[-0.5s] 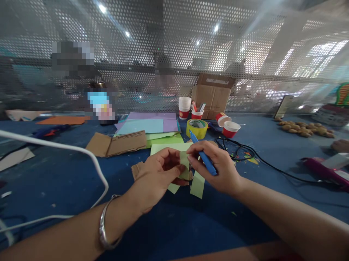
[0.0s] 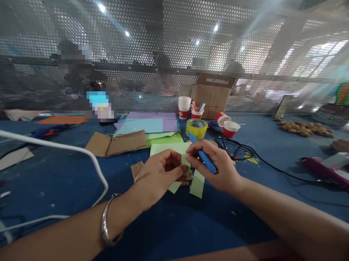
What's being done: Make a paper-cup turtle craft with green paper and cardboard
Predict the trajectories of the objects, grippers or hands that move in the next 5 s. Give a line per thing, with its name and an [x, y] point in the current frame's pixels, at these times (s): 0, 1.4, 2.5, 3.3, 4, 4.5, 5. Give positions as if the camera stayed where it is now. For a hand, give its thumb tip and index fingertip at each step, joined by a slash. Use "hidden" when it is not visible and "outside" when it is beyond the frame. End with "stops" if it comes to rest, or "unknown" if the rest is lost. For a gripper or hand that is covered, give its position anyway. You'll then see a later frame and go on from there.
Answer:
blue marker pen: [203, 154] [212, 139] [214, 139] [196, 152] [200, 154] [201, 152] [202, 150]
green paper turtle head with cardboard disc: [186, 166] [148, 135] [166, 156] [179, 160] [180, 161] stops
left hand: [192, 166]/[185, 162] [151, 130]/[145, 133] [169, 144]/[166, 149] [184, 154]/[176, 153] [184, 156]/[177, 155] [187, 158]/[179, 155] [187, 158]/[181, 153]
right hand: [190, 158]/[189, 155] [209, 142]/[204, 137] [209, 144]/[209, 139] [189, 162]/[188, 160] [190, 162]/[189, 160] [190, 158]/[190, 155] [189, 159]/[191, 152]

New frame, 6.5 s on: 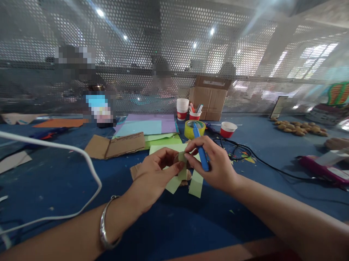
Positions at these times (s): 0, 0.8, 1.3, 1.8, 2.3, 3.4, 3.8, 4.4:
blue marker pen: [201, 149] [208, 152] [208, 173] stops
right hand: [189, 156]/[189, 151] [196, 154]/[188, 136] [192, 168]/[192, 164] [191, 169]/[191, 167] [191, 169]/[191, 168] [193, 167]/[192, 166] stops

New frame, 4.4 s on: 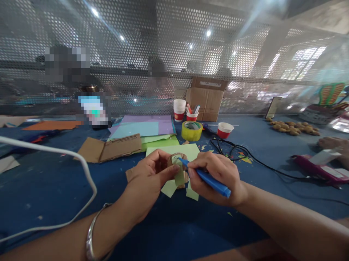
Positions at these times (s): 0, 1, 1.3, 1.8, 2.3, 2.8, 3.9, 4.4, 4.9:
right hand: [189, 171]/[190, 170] [189, 175]/[189, 175] [188, 175]/[187, 176] [189, 175]/[188, 176] [189, 175]/[187, 177] [189, 176]/[187, 176] [188, 175]/[187, 176] stops

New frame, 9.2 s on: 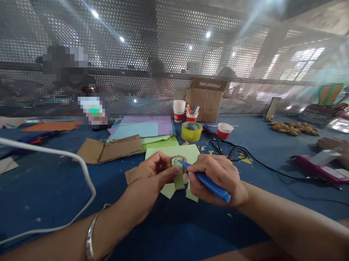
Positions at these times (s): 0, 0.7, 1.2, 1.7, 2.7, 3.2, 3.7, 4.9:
blue marker pen: [205, 181] [205, 182] [204, 184] [210, 180] [215, 131] [210, 139] [206, 148] [189, 164]
green paper turtle head with cardboard disc: [178, 171] [178, 171] [180, 173] [180, 173] [175, 168] [164, 157] [189, 186] [185, 201]
left hand: [184, 166]/[173, 166] [184, 167]/[172, 168] [186, 167]/[173, 170] [185, 168]/[175, 170] [178, 164]/[172, 165] [168, 151]/[161, 153] [188, 185]/[189, 181] [185, 173]/[187, 176]
right hand: [190, 174]/[190, 175] [190, 175]/[191, 177] [189, 177]/[188, 179] [194, 171]/[193, 173] [217, 135]/[211, 128] [202, 145]/[198, 145] [199, 153]/[195, 153] [194, 171]/[185, 168]

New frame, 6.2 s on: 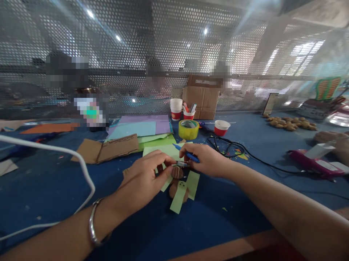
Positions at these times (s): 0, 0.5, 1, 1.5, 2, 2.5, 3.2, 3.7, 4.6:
blue marker pen: [189, 154] [195, 145] [195, 148] [193, 145] [194, 148] [191, 149] [191, 148] [198, 147] [188, 141]
clear pen cap: hidden hidden hidden hidden [172, 148] [164, 137] [167, 139] [176, 144] [177, 137]
left hand: [172, 166]/[175, 165] [179, 165]/[182, 166] [177, 170]/[183, 167] [184, 167]/[187, 166] [171, 158]/[176, 154] [173, 136]/[170, 141] [172, 136]/[170, 140] [181, 140]/[179, 143] [178, 141]/[177, 133]
right hand: [192, 161]/[181, 159] [190, 153]/[184, 150] [189, 152]/[183, 149] [188, 150]/[183, 146] [188, 151]/[183, 147] [186, 153]/[181, 146] [187, 150]/[182, 145] [190, 146]/[187, 144] [191, 140]/[197, 149]

